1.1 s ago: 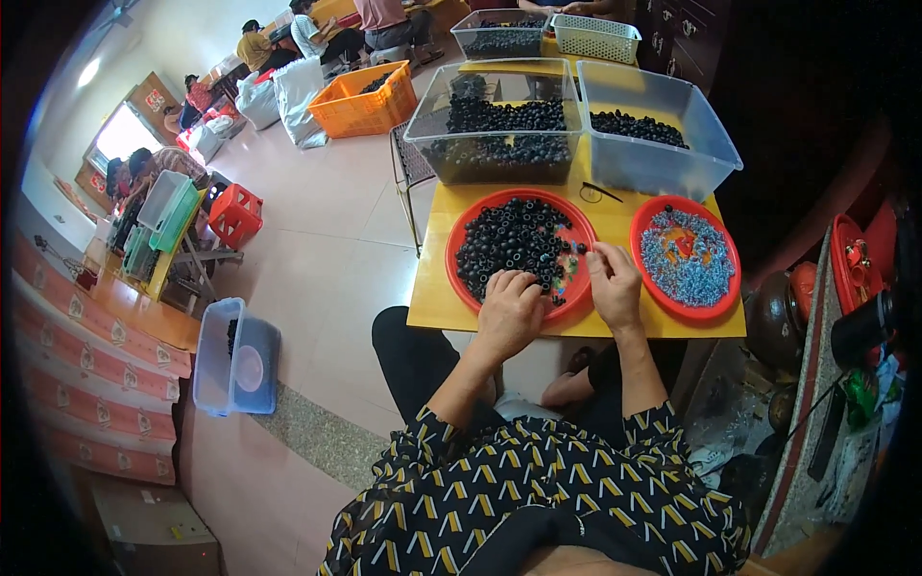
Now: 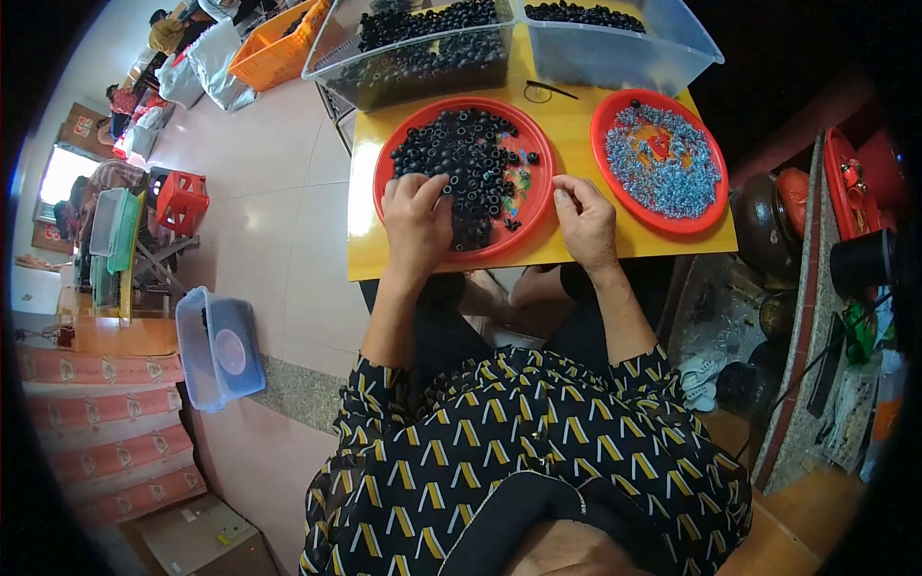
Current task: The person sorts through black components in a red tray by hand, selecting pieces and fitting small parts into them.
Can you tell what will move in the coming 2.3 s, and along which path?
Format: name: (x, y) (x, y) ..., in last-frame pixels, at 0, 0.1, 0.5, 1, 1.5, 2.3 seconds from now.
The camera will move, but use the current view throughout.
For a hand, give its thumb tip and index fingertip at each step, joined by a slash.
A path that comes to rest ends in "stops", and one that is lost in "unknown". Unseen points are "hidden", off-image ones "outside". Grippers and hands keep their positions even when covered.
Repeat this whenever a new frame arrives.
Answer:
round black plastic bead: hidden hidden hidden (463, 202) (458, 232) (478, 255)
left hand: (444, 199)/(447, 180) (453, 190)/(455, 171) (451, 188)/(453, 174) (451, 204)/(457, 188) (451, 235)/(454, 214) (464, 262)/(469, 239)
right hand: (559, 192)/(557, 181) (560, 195)/(557, 183) (561, 190)/(563, 178) (564, 189)/(562, 181) (577, 189)/(575, 184) (495, 250)/(492, 243)

